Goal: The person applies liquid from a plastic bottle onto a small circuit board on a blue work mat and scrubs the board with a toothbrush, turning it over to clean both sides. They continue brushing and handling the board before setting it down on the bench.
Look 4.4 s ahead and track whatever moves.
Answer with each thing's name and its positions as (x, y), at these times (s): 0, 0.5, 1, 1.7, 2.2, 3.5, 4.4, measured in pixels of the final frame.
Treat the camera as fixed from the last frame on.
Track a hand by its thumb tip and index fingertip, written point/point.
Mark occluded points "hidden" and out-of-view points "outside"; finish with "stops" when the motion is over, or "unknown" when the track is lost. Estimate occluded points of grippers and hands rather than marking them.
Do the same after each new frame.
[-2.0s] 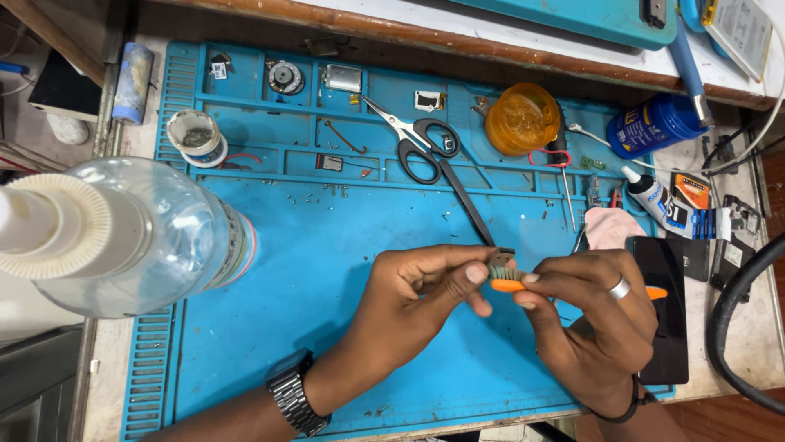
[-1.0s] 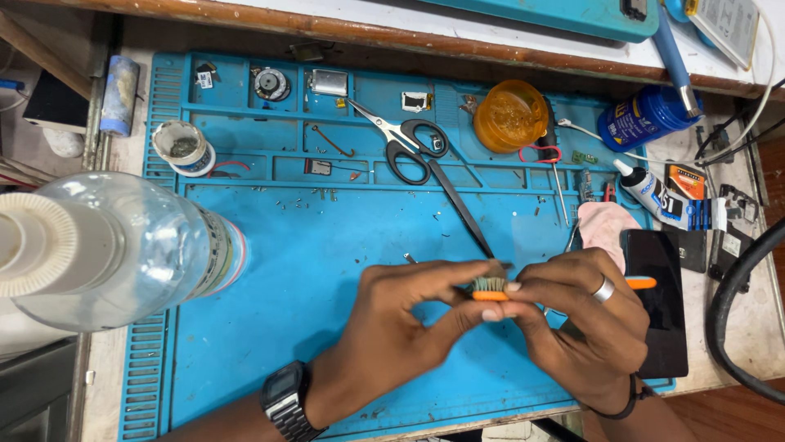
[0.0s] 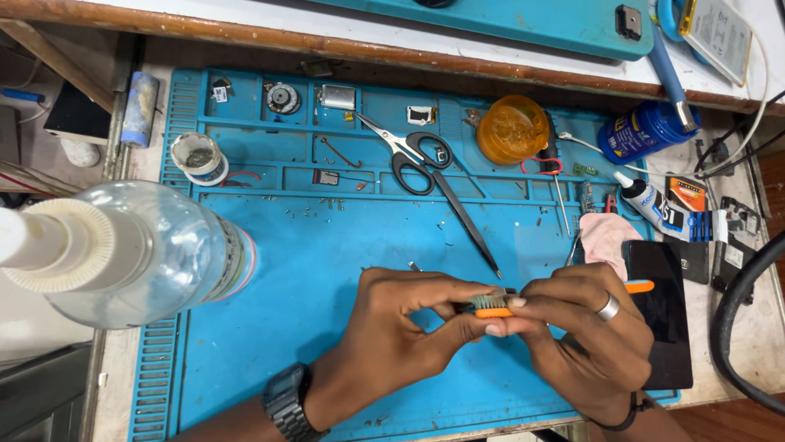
orange toothbrush: (562, 300) (559, 300) (561, 287) (548, 315) (566, 291) (505, 299) (493, 292)
small green USB circuit board: (497, 296) (500, 299) (428, 283) (474, 304) (479, 270) (488, 292) (459, 262)
left hand: (488, 323)/(498, 291) (499, 332)/(503, 288) (455, 265)/(465, 263) (435, 265)/(490, 244) (455, 267)/(496, 254) (489, 310)/(504, 298) (447, 277)/(465, 248)
right hand: (496, 313)/(524, 300) (495, 320)/(522, 301) (498, 293)/(521, 277) (505, 309)/(496, 283) (501, 294)/(555, 260) (503, 306)/(514, 302) (479, 297)/(484, 278)

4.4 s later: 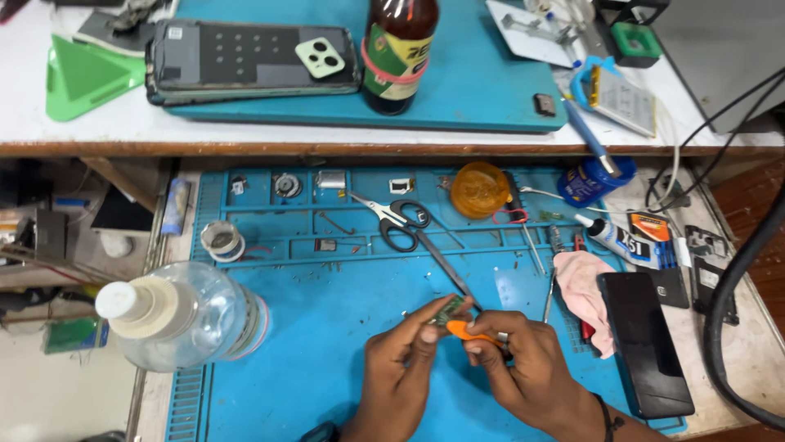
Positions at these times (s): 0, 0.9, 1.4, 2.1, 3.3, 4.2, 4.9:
orange toothbrush: (485, 336) (475, 340) (493, 336) (474, 344) (466, 338) (450, 318) (474, 307)
small green USB circuit board: (449, 311) (450, 321) (451, 327) (436, 314) (440, 338) hidden hidden
left hand: (438, 325)/(453, 298) (433, 331)/(445, 307) (449, 340)/(466, 308) (443, 360)/(432, 282) (443, 376)/(436, 302) (455, 348)/(438, 309) (489, 360)/(463, 313)
right hand: (472, 343)/(475, 324) (460, 344)/(463, 325) (465, 338)/(466, 319) (462, 348)/(466, 330) (457, 346)/(460, 327) (448, 321)/(448, 301) (470, 307)/(476, 287)

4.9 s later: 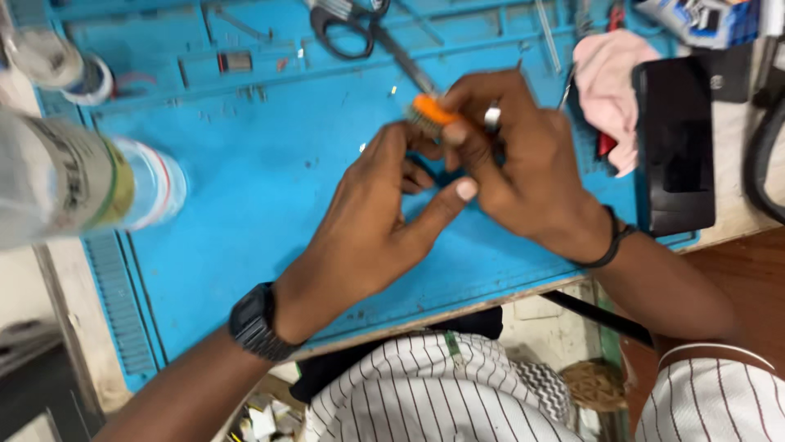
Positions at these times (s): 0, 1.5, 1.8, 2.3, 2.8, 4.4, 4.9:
orange toothbrush: (456, 125) (435, 190) (429, 146) (456, 185) (464, 176) (445, 165) (466, 175)
small green USB circuit board: hidden (275, 202) (307, 184) (358, 155) (411, 162) hidden hidden
left hand: (474, 190)/(442, 135) (253, 167)/(249, 137) (317, 129)/(309, 100) (335, 147)/(370, 111) (415, 228)/(393, 124) unknown
right hand: (451, 126)/(459, 97) (382, 207)/(369, 174) (388, 162)/(389, 120) (384, 203)/(377, 150) (432, 182)/(437, 144) (424, 182)/(415, 152) (428, 190)/(414, 163)

